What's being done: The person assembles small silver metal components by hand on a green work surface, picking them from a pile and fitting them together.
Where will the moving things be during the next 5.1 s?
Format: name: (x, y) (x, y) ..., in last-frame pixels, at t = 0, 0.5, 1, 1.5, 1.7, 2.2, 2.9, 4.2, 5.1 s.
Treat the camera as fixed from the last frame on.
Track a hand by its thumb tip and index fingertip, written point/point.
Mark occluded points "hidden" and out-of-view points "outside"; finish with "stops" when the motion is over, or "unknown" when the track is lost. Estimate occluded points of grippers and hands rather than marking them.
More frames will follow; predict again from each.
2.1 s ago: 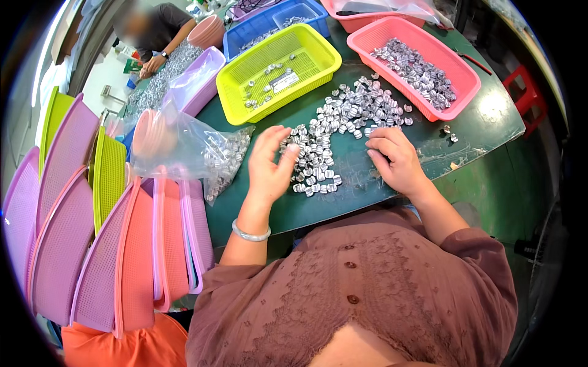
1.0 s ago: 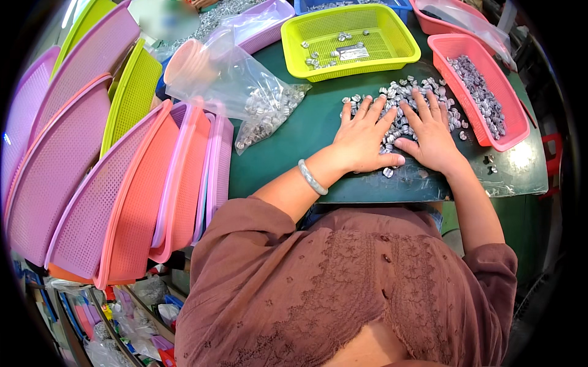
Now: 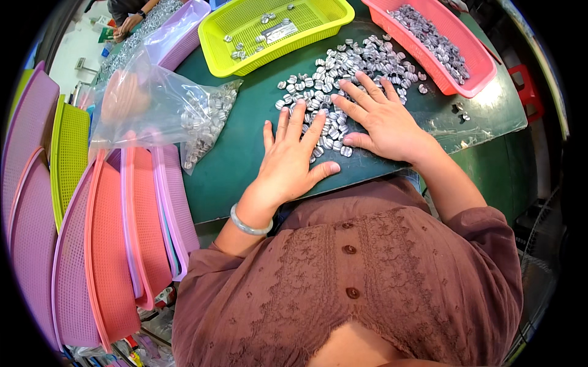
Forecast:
pile of small silver metal pieces: (345, 87) (338, 81) (340, 92) (340, 92) (340, 92) (340, 92) (340, 92) (346, 88) (332, 98)
left hand: (336, 168)/(320, 114) (335, 168)/(318, 113) (302, 168)/(279, 139) (297, 160)/(275, 137) (296, 159)/(276, 138) (295, 159)/(276, 140) (291, 163)/(275, 145) (313, 153)/(284, 117) (334, 171)/(315, 132)
right hand: (344, 138)/(336, 96) (346, 141)/(335, 100) (369, 144)/(357, 114) (369, 137)/(359, 114) (370, 135)/(360, 113) (371, 135)/(361, 114) (371, 134)/(362, 118) (356, 133)/(341, 101) (343, 113)/(330, 78)

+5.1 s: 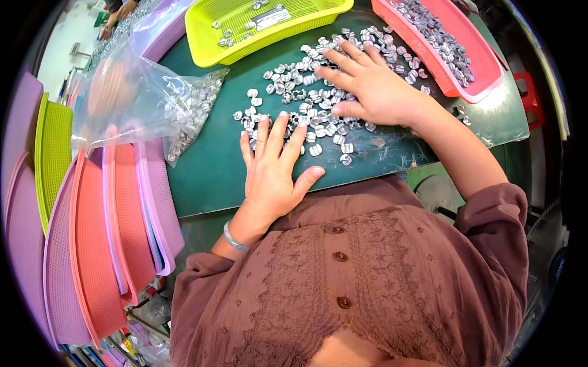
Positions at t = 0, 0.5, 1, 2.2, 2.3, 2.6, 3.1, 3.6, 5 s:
pile of small silver metal pieces: (322, 92) (327, 92) (335, 92) (335, 82) stops
small ribbed silver metal piece: hidden hidden hidden (315, 107) (314, 108) (302, 125) (298, 131) (300, 132) (301, 136)
left hand: (320, 169)/(302, 127) (315, 166)/(302, 131) (303, 161)/(294, 142) (299, 148)/(293, 131) (300, 146)/(293, 129) (301, 136)/(293, 123) (290, 135)/(295, 125) (290, 135)/(296, 126) (294, 140)/(298, 128)
right hand: (333, 107)/(321, 69) (360, 122)/(339, 90) (379, 107)/(373, 90) (321, 106)/(309, 97) (320, 107)/(308, 99) (309, 125)/(299, 117) (307, 137)/(296, 121) (306, 136)/(295, 119) (309, 140)/(300, 129)

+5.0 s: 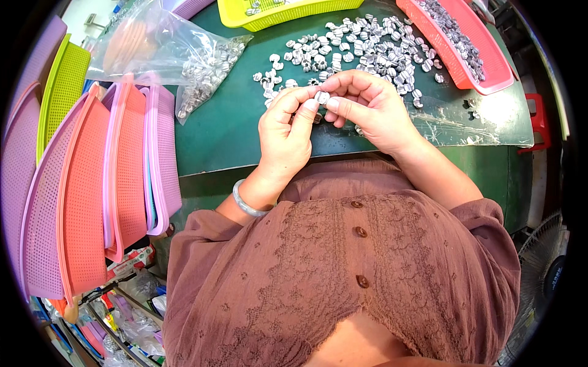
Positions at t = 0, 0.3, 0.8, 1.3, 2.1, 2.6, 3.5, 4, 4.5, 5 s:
small ribbed silver metal piece: (322, 97) (323, 97) (324, 97) (324, 98) (320, 98) (315, 94) (302, 106) hidden hidden hidden
left hand: (313, 101)/(318, 91) (314, 100)/(319, 91) (318, 102)/(317, 94) (320, 103)/(316, 97) (309, 97)/(321, 92) (305, 95)/(315, 88) (304, 104)/(312, 100) (318, 109)/(328, 116) (333, 126)/(330, 118) (323, 107)/(326, 96)
right hand: (330, 100)/(321, 90) (331, 99)/(322, 89) (331, 99)/(323, 90) (330, 101)/(322, 96) (328, 105)/(325, 97) (335, 93)/(333, 85) (340, 118)/(332, 108) (340, 115)/(330, 103) (347, 103)/(344, 93) (337, 104)/(337, 96)

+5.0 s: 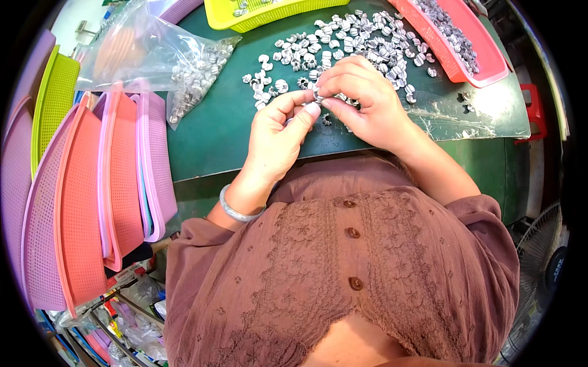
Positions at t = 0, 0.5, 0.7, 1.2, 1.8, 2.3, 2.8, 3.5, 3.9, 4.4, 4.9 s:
small ribbed silver metal piece: hidden hidden hidden hidden (316, 100) (304, 102) (275, 89) (306, 89) (307, 90) (311, 89) (280, 92)
left hand: (314, 107)/(316, 95) (305, 103)/(318, 103) (302, 102)/(317, 102) (303, 101)/(317, 102) (304, 100)/(318, 100) (291, 100)/(307, 105) (261, 91)/(280, 93) (292, 89)/(307, 93) (293, 90)/(307, 91) (308, 100)/(305, 89) (274, 95)/(280, 85)
right hand: (327, 103)/(327, 94) (324, 108)/(320, 97) (324, 105)/(320, 96) (325, 106)/(319, 83) (328, 105)/(326, 92) (316, 53)/(304, 31) (306, 22)/(299, 2) (325, 104)/(326, 95) (324, 103)/(325, 93) (328, 100)/(325, 91) (338, 82)/(333, 76)

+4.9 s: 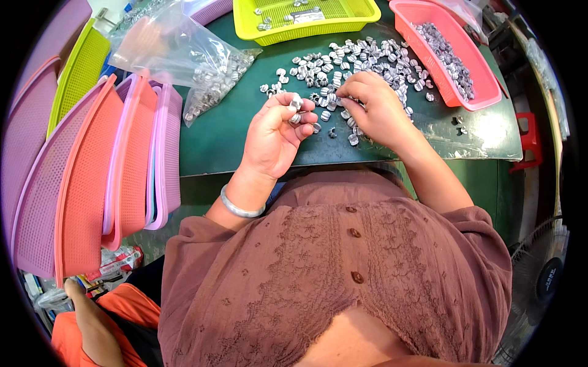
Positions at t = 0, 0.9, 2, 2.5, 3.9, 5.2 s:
pile of small silver metal pieces: (354, 73) (354, 73) (354, 73) (354, 73) (354, 73) (351, 93)
small ribbed silver metal piece: (340, 101) (312, 99) (321, 100) (313, 98) (314, 94) hidden
left hand: (290, 106)/(295, 97) (308, 103)/(313, 100) (312, 103)/(317, 104) (304, 102)/(310, 101) (303, 98)/(309, 93) (299, 98)/(295, 75)
right hand: (346, 100)/(342, 94) (322, 107)/(320, 94) (329, 107)/(328, 96) (322, 104)/(321, 93) (325, 102)/(322, 88) (348, 83)/(350, 54)

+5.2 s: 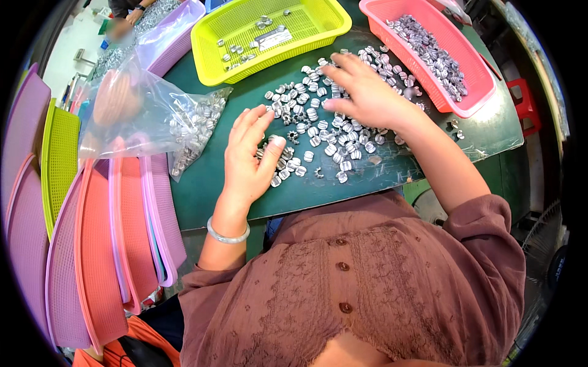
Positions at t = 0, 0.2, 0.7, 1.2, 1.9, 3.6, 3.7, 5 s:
left hand: (277, 139)/(269, 114) (283, 145)/(276, 113) (292, 158)/(289, 129) (285, 149)/(282, 127) (287, 150)/(282, 131) (285, 129)/(294, 122) (290, 132)/(299, 125) (263, 109)/(267, 102)
right hand: (328, 108)/(324, 74) (319, 153)/(301, 115) (367, 120)/(361, 108) (327, 72)/(327, 64) (328, 90)/(324, 86) (303, 93)/(294, 83) (300, 95)/(292, 83) (311, 96)/(297, 86)

